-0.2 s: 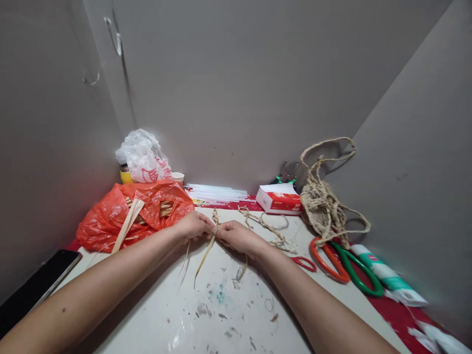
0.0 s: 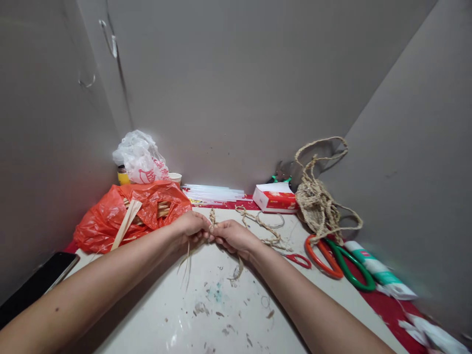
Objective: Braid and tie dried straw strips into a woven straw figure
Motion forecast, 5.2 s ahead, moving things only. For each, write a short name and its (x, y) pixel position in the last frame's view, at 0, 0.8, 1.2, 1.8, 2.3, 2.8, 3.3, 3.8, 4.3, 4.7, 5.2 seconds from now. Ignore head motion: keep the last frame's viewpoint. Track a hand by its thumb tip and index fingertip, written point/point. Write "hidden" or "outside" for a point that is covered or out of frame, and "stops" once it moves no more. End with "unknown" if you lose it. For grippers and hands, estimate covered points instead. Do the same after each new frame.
left hand: (212, 230)/(212, 229) (214, 231)/(217, 228) (208, 223)/(211, 220) (213, 232)/(212, 237) (217, 234)/(213, 239) (219, 234)/(214, 239) (217, 234)/(214, 239) (217, 234)/(209, 235) (218, 230)/(210, 232) (218, 233)/(215, 238) (210, 231)/(207, 240)
right hand: (210, 230)/(212, 238) (212, 227)/(218, 230) (215, 229)/(216, 231) (216, 234)/(218, 240) (217, 237)/(223, 244) (220, 234)/(224, 239) (223, 234)/(224, 242) (210, 258)/(220, 268) (212, 233)/(212, 235) (216, 232)/(220, 241) (216, 235)/(219, 241)

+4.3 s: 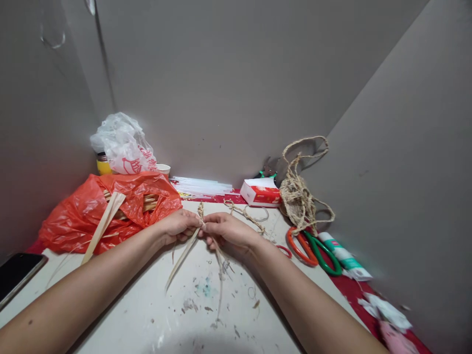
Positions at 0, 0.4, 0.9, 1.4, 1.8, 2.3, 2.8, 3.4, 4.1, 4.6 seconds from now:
left hand: (207, 225)/(199, 227) (207, 227)/(204, 233) (199, 226)/(196, 234) (200, 247)/(203, 242) (202, 220)/(204, 219) (205, 230)/(207, 239) (205, 229)/(200, 236) (206, 229)/(200, 233) (209, 227)/(203, 229) (205, 229)/(205, 236)
right hand: (201, 228)/(201, 230) (205, 227)/(208, 236) (205, 230)/(208, 235) (206, 231)/(213, 234) (208, 229)/(211, 232) (205, 233)/(209, 240) (213, 233)/(215, 240) (205, 243)/(207, 253) (201, 221)/(210, 234) (207, 227)/(213, 235)

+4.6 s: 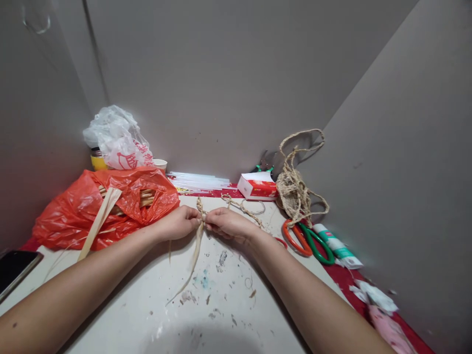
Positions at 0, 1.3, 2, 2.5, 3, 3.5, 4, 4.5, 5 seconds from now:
wide dried straw strip: (98, 223) (98, 223) (98, 223) (98, 223) (98, 223) (98, 237) (144, 166) (203, 275) (199, 278)
right hand: (204, 221)/(210, 229) (205, 223)/(211, 228) (202, 229)/(207, 234) (206, 228)/(213, 234) (213, 201)/(214, 204) (112, 212)/(109, 218) (162, 142)/(173, 146) (197, 249)/(204, 251) (196, 242)/(202, 247)

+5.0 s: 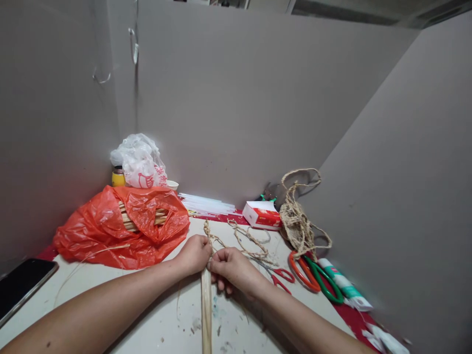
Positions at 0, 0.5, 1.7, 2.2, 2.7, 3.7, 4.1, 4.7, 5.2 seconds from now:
wide dried straw strip: (206, 307) (205, 312) (201, 300) (252, 280) (95, 255) stops
right hand: (207, 265)/(213, 271) (211, 265)/(215, 266) (228, 275)/(239, 284) (227, 273)/(233, 274) (189, 198)/(186, 210) (220, 247)/(225, 247) (220, 248)/(223, 245) (222, 242)/(225, 250) (223, 243)/(223, 246)

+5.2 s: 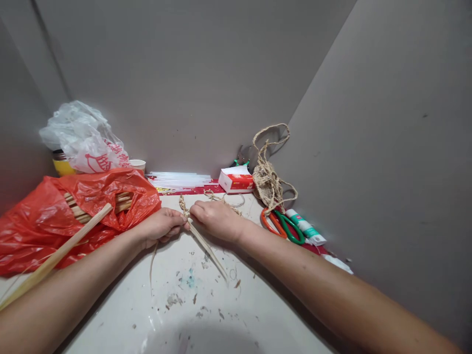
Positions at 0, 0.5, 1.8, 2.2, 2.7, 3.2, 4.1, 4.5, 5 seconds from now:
left hand: (189, 219)/(188, 228) (190, 221)/(186, 233) (188, 219)/(181, 225) (190, 214)/(185, 225) (187, 212)/(181, 229) (182, 217)/(181, 227) (188, 225)/(190, 232) (186, 227)/(186, 217) (189, 224)/(186, 232)
right hand: (194, 218)/(196, 221) (190, 222)/(195, 226) (185, 238)/(187, 230) (187, 219)/(185, 228) (186, 220)/(191, 231) (182, 215)/(189, 229) (184, 221)/(189, 226) (185, 222)/(188, 227) (184, 224)/(191, 231)

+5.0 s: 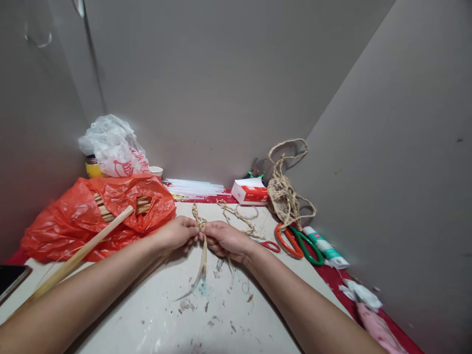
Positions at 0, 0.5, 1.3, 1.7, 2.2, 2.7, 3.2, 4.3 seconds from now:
left hand: (204, 230)/(201, 238) (201, 224)/(198, 236) (203, 229)/(197, 236) (204, 229)/(196, 236) (208, 224)/(200, 232) (207, 227)/(202, 232) (203, 223)/(197, 225) (200, 232)/(200, 234)
right hand: (199, 230)/(205, 238) (199, 227)/(208, 238) (208, 234)/(210, 243) (202, 245)/(202, 260) (204, 220)/(206, 231) (201, 225)/(211, 235) (203, 229)/(205, 237) (201, 228)/(210, 232)

